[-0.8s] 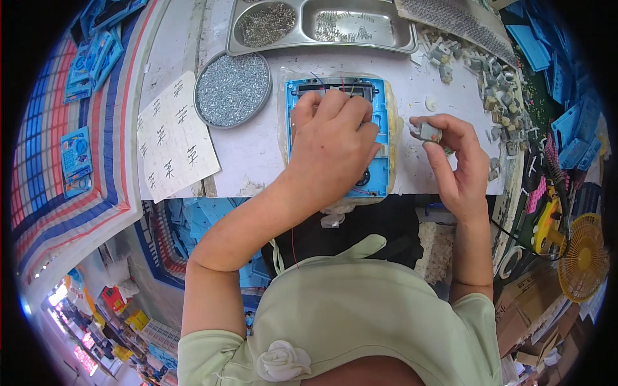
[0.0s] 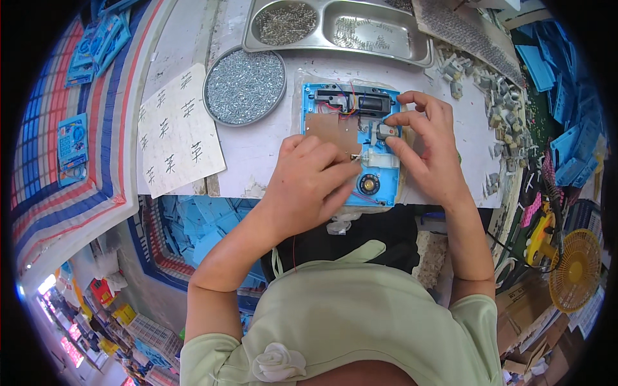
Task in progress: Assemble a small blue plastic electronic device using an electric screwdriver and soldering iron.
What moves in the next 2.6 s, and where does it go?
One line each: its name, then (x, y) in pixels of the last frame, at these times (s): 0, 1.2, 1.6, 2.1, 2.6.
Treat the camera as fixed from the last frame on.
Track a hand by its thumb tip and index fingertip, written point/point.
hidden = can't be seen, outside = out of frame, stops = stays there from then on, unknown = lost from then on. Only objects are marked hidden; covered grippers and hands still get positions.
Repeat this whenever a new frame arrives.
left hand: (345, 181)/(355, 169) (318, 125)/(309, 124) (353, 137)/(362, 111) (369, 123)/(371, 112) (369, 127)/(370, 122)
right hand: (393, 142)/(394, 124) (361, 135)/(357, 126) (388, 129)/(391, 120) (388, 127)/(395, 121) (509, 189)/(513, 188)

